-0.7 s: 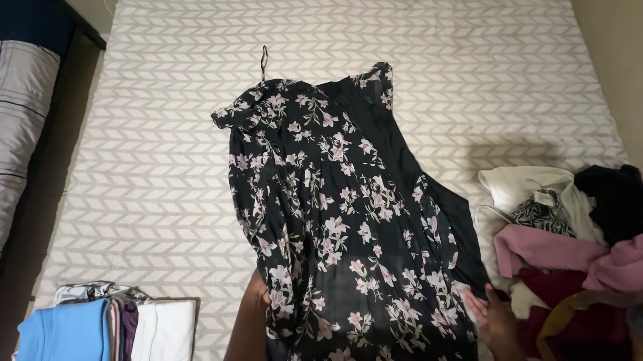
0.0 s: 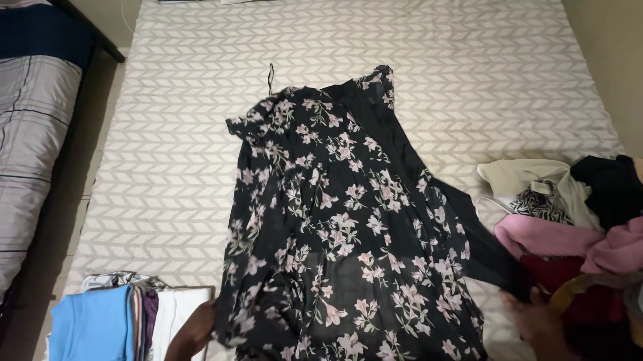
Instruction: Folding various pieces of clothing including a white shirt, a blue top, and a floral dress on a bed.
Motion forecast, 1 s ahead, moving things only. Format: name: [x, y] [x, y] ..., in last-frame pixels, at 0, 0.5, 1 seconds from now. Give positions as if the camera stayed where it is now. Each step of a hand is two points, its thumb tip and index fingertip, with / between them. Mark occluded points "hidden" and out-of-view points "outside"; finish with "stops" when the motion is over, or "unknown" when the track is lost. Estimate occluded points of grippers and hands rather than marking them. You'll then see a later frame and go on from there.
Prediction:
left hand: [225, 314]/[235, 303] [229, 308]/[231, 286] [246, 278]/[253, 269]
right hand: [516, 310]/[501, 293] [479, 282]/[473, 280] [510, 285]/[498, 281]

